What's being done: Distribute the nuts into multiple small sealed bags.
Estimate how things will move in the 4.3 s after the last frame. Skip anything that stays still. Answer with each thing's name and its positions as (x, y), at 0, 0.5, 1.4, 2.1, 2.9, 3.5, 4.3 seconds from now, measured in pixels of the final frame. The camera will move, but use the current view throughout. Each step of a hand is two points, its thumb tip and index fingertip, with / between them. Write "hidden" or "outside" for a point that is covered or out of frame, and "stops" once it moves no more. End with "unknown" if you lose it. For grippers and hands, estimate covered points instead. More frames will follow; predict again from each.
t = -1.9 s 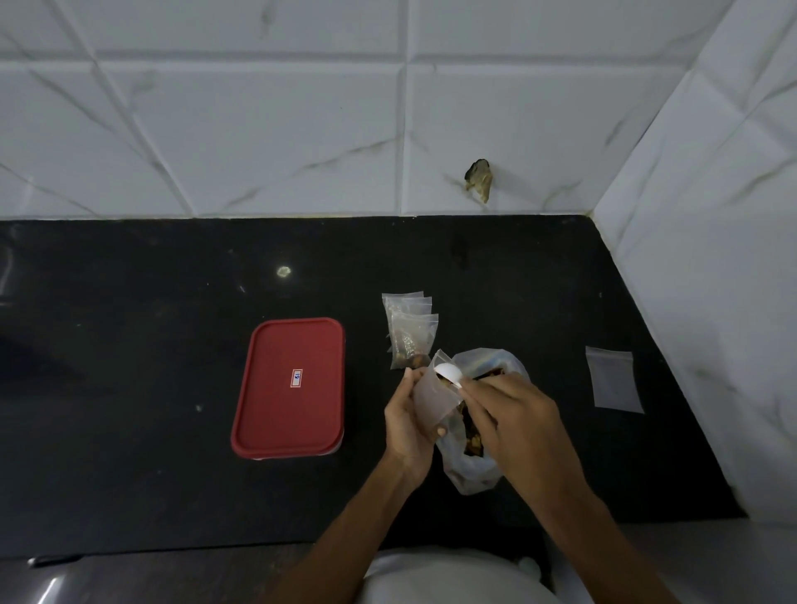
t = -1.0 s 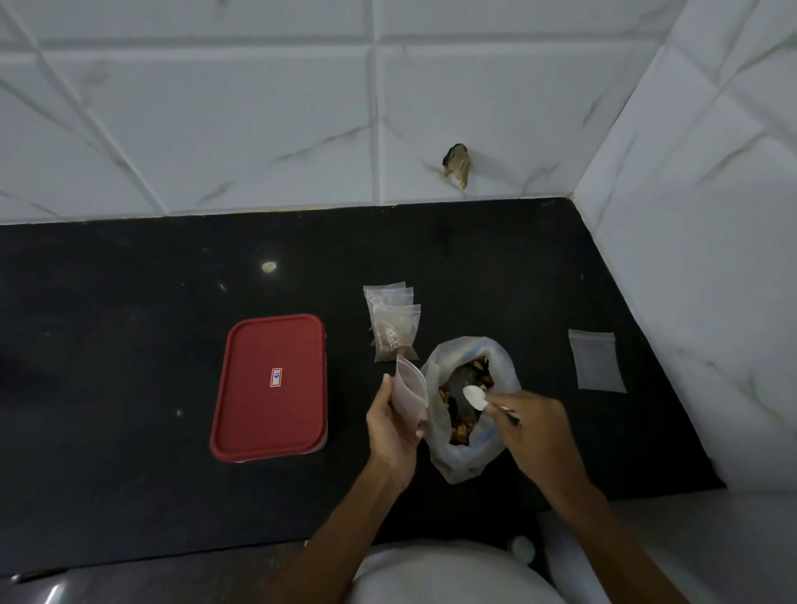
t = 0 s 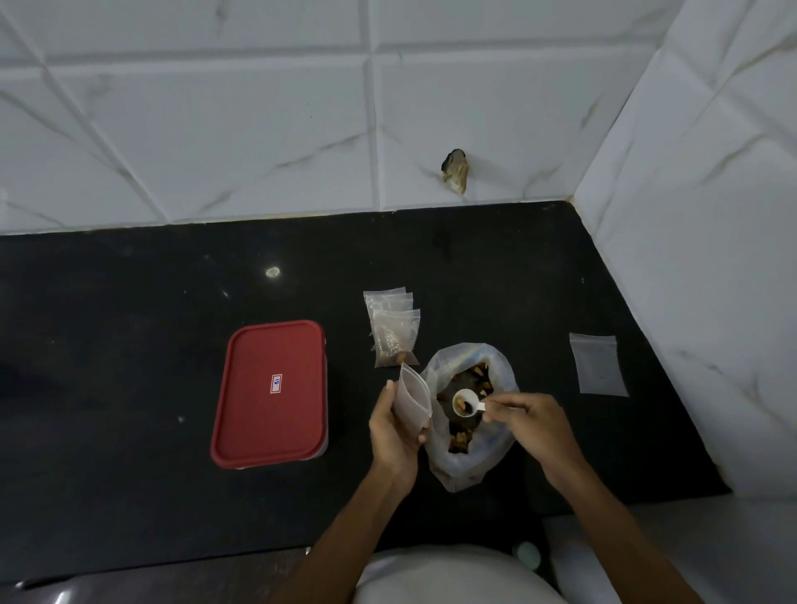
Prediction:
white plastic measuring scoop: (474, 405) (442, 386) (487, 386) (458, 418) (467, 411) (430, 382) (488, 409)
left hand: (397, 381)/(428, 389) (396, 376)/(420, 377) (392, 381)/(421, 381) (397, 389)/(430, 413) (395, 384)/(424, 393) (394, 375)/(416, 376) (393, 376)/(413, 380)
right hand: (486, 409)/(479, 405) (455, 392)/(448, 384) (501, 398)/(496, 383) (469, 421)/(469, 439) (481, 413)/(473, 406) (455, 396)/(439, 392) (497, 413)/(491, 401)

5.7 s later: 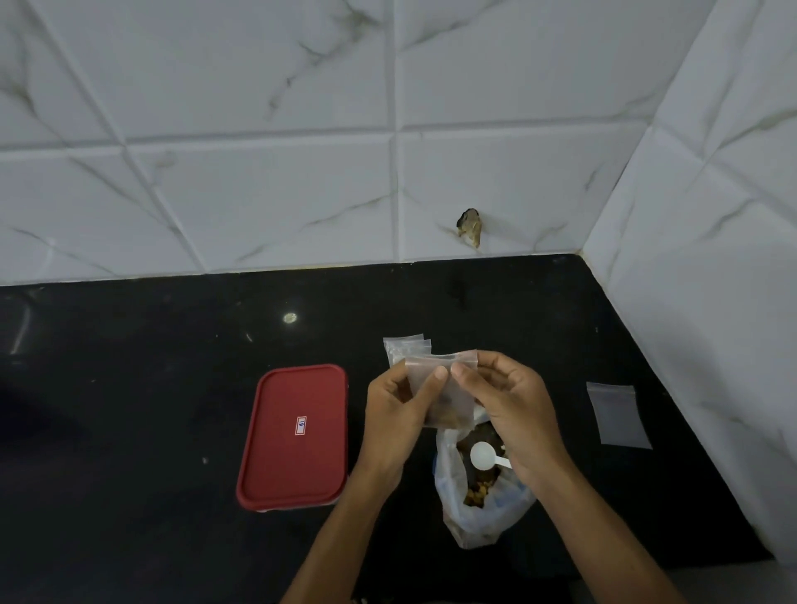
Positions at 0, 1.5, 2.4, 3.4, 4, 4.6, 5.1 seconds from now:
small clear zip bag: (443, 390) (438, 400) (441, 403) (435, 415) (428, 406) (417, 389) (418, 390)
left hand: (440, 373)/(447, 366) (431, 370)/(440, 373) (423, 366)/(433, 376) (433, 384)/(435, 387) (406, 384)/(420, 393) (390, 382)/(392, 377) (396, 395)/(381, 377)
right hand: (459, 369)/(457, 357) (450, 373)/(445, 376) (453, 375)/(447, 380) (454, 384)/(450, 394) (445, 392)/(444, 395) (434, 379)/(432, 379) (447, 382)/(448, 370)

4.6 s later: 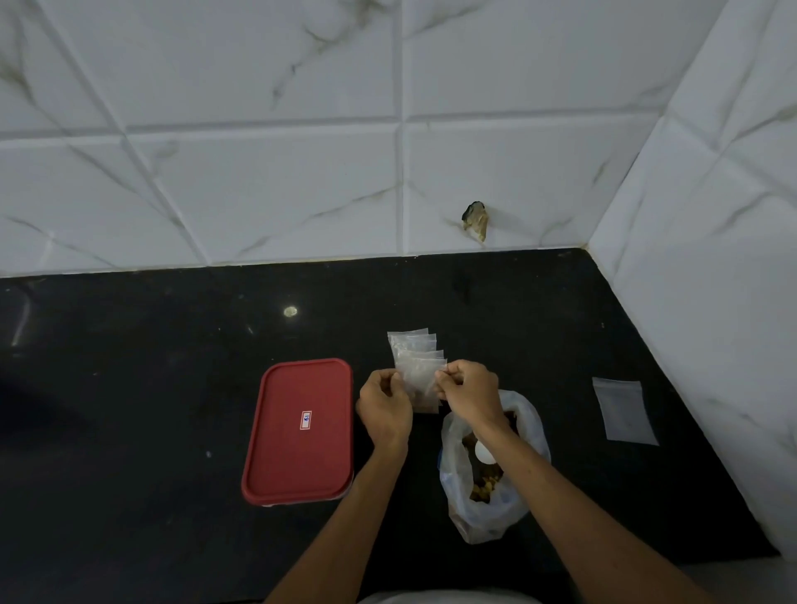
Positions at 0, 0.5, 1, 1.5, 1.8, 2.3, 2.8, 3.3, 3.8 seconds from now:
small clear zip bag: (624, 411) (624, 411) (624, 411) (627, 408) (627, 409) (629, 389) (479, 382) (407, 389) (413, 386)
left hand: (395, 377)/(397, 372) (401, 390)/(386, 372) (586, 393)/(595, 380) (628, 414)/(607, 399) (623, 411)/(609, 400) (600, 378)/(599, 378) (471, 367)/(483, 383) (410, 387)/(414, 397) (427, 381)/(414, 364)
right hand: (439, 374)/(437, 374) (452, 377)/(454, 365) (597, 395)/(596, 385) (638, 425)/(656, 410) (638, 424)/(651, 408) (629, 404)/(636, 400) (488, 397)/(496, 388) (425, 397)/(426, 374) (438, 390)/(443, 369)

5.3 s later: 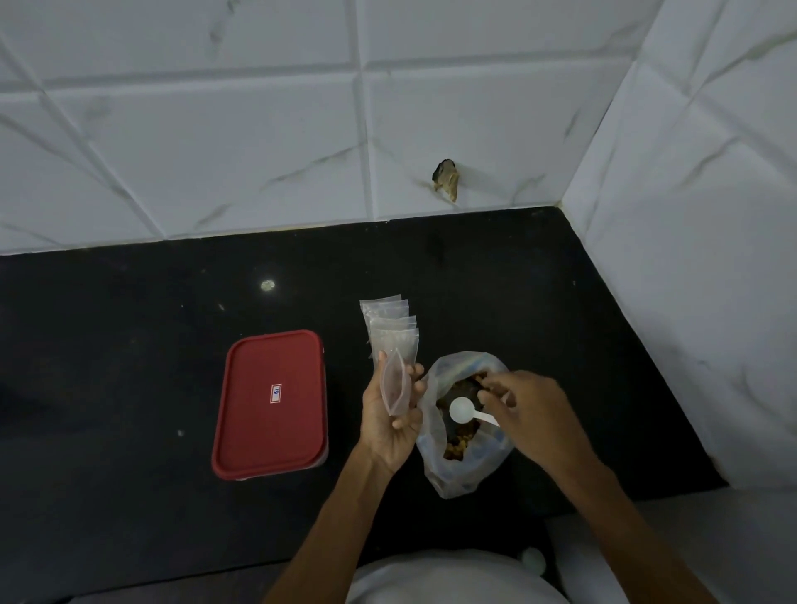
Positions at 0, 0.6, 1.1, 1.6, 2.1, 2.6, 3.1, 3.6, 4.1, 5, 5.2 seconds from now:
white plastic measuring scoop: (474, 413) (469, 411) (462, 448) (488, 395) (468, 425) (487, 405) (461, 382) (445, 378) (487, 386) (467, 419) (458, 433)
small clear zip bag: (396, 384) (400, 408) (408, 427) (411, 421) (416, 419) (421, 405) (427, 392) (426, 388) (416, 390) (414, 403) (414, 406)
left hand: (388, 356)/(419, 368) (397, 379)/(423, 389) (393, 397)/(427, 408) (399, 390)/(426, 402) (402, 390)/(425, 399) (407, 383)/(431, 379) (412, 372)/(433, 367) (410, 366)/(435, 367) (398, 370)/(419, 365) unknown
right hand: (482, 392)/(479, 386) (476, 412)/(474, 414) (510, 485)/(483, 467) (498, 417)/(495, 406) (475, 426)/(468, 424) (500, 405)/(492, 400) (476, 387)/(466, 375) (466, 412)/(451, 400) (500, 396)/(493, 386) (491, 435)/(471, 428) (473, 429)/(464, 445)

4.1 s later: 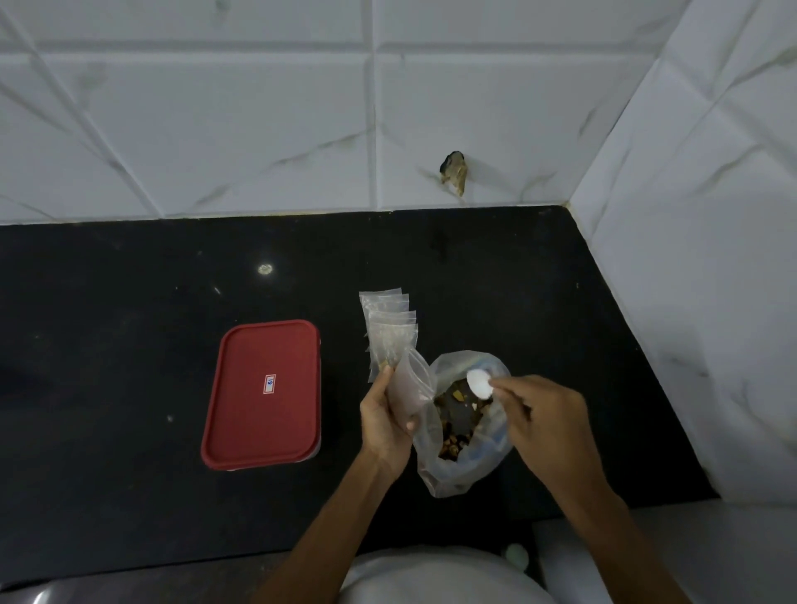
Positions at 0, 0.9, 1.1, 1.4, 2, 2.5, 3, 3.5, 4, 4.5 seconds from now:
white plastic measuring scoop: (486, 387) (462, 419) (453, 432) (449, 434) (487, 396) (447, 383) (433, 376) (435, 377) (482, 404) (446, 422)
small clear zip bag: (412, 386) (410, 399) (410, 402) (407, 402) (414, 395) (418, 391) (417, 387) (420, 387) (405, 398) (405, 398)
right hand: (498, 398)/(492, 387) (486, 435)/(466, 427) (469, 429)/(458, 445) (453, 431)/(444, 433) (503, 399)/(493, 390) (460, 392)/(451, 379) (467, 408)/(437, 388) (458, 414)/(450, 397) (490, 418)/(486, 408) (452, 425)/(441, 423)

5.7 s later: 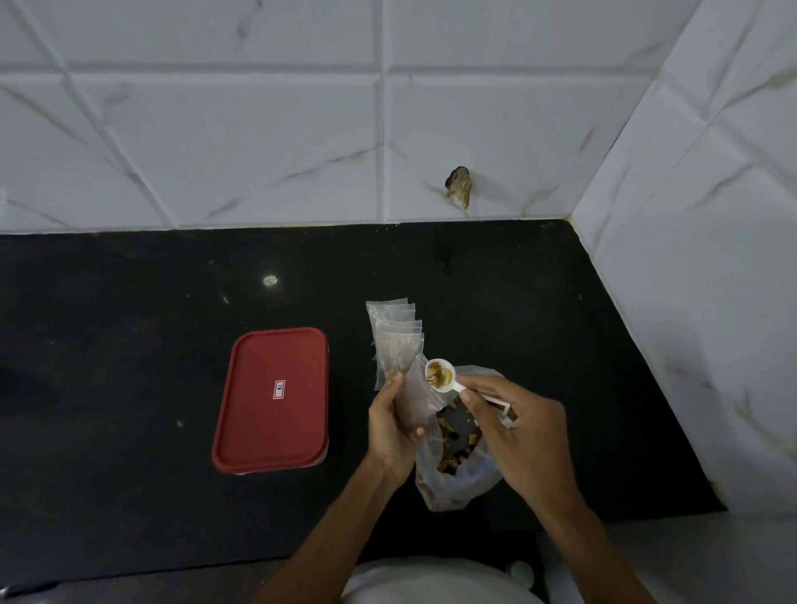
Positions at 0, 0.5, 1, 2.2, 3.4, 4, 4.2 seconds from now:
white plastic measuring scoop: (453, 384) (449, 391) (444, 384) (485, 428) (456, 425) (456, 425) hidden
small clear zip bag: (420, 394) (421, 394) (424, 394) (417, 394) (420, 379) (414, 375) (413, 377)
left hand: (409, 373)/(426, 369) (409, 375)/(425, 370) (411, 374)/(428, 369) (405, 377)/(414, 375) (411, 353)/(416, 351) (404, 348)/(411, 351) (396, 348)/(410, 353)
right hand: (469, 395)/(462, 379) (465, 404)/(450, 391) (466, 412)/(453, 402) (491, 432)/(485, 421) (426, 360)/(421, 363) (423, 348)/(418, 351) (428, 349)/(424, 353)

